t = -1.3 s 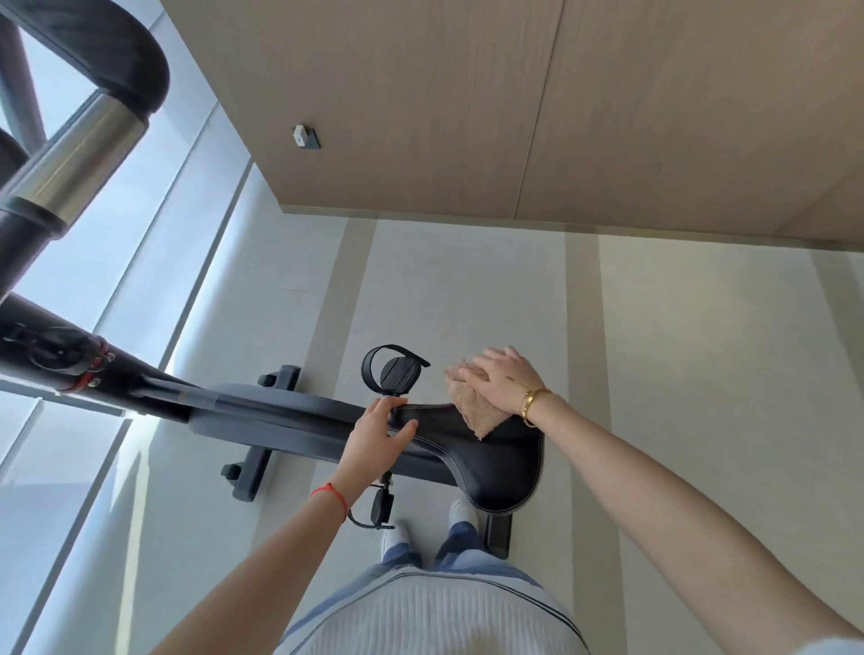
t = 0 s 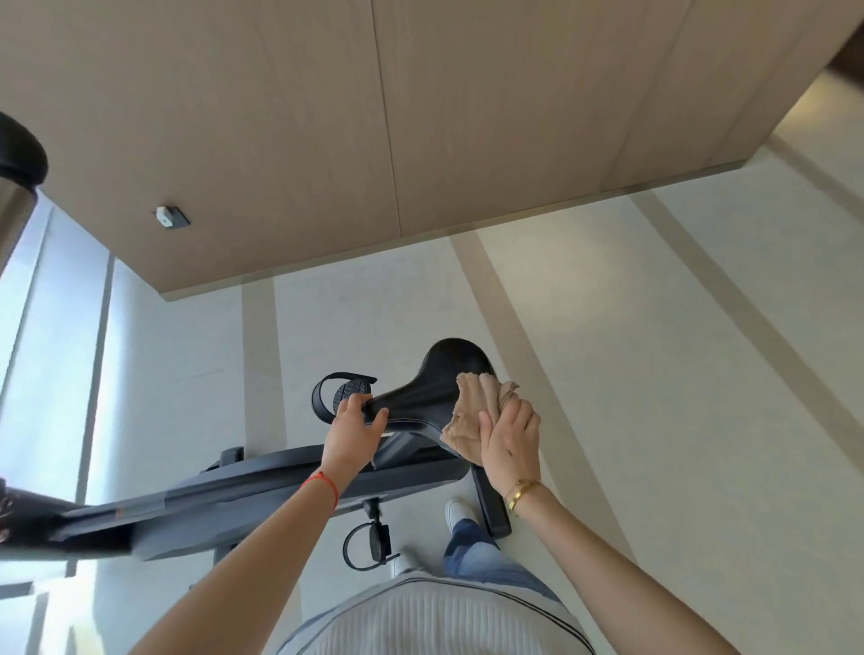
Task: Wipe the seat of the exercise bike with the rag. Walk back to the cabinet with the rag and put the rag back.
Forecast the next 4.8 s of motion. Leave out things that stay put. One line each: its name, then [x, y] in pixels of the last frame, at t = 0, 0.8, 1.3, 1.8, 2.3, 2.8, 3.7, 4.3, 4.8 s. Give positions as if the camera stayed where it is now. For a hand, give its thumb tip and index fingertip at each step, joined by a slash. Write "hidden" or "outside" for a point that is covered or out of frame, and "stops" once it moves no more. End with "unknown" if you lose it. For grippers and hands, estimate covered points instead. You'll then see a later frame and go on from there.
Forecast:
brown rag: [475, 413] [412, 407] [426, 400] [443, 392] [499, 448] [635, 625] outside outside outside
left hand: [384, 408]/[370, 397] [368, 405]/[369, 396] [371, 409]/[370, 395] [373, 409]/[365, 384] [388, 438]/[396, 411] [505, 494]/[523, 467] outside outside outside
right hand: [486, 409]/[505, 409] [405, 411]/[393, 379] [428, 410]/[420, 364] [451, 387]/[442, 367] [503, 456]/[516, 431] [635, 628]/[671, 613] outside outside outside

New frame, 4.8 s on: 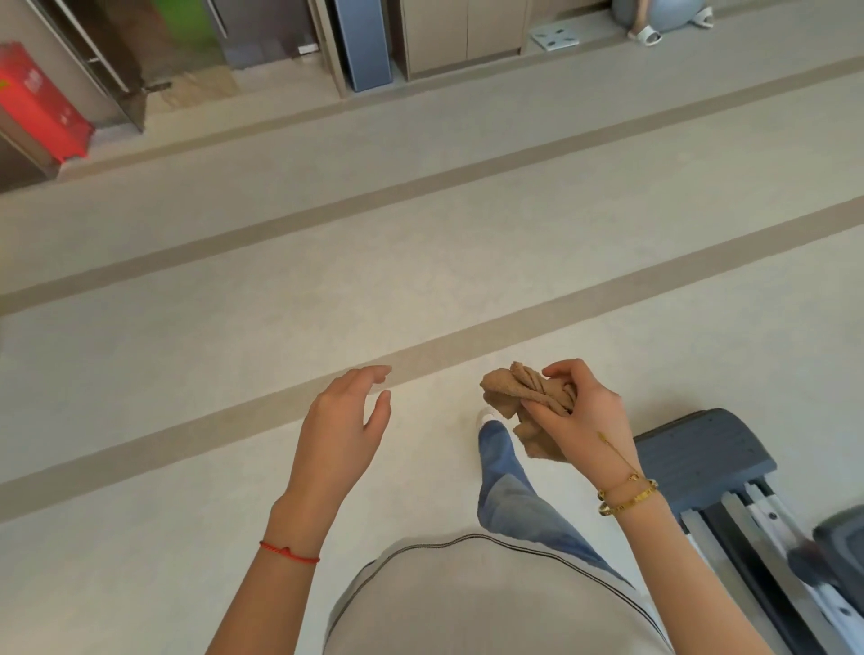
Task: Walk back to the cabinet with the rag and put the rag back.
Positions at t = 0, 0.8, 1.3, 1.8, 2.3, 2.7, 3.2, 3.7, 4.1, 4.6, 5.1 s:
brown rag: [528, 402] [529, 144] [492, 38] [479, 6] outside outside outside outside outside outside outside
left hand: [382, 393]/[389, 370] [443, 134]/[444, 127] [421, 31]/[423, 26] outside outside outside outside outside outside outside outside
right hand: [524, 401]/[543, 376] [527, 141]/[538, 130] [492, 35]/[501, 25] [479, 4]/outside outside outside outside outside outside outside outside

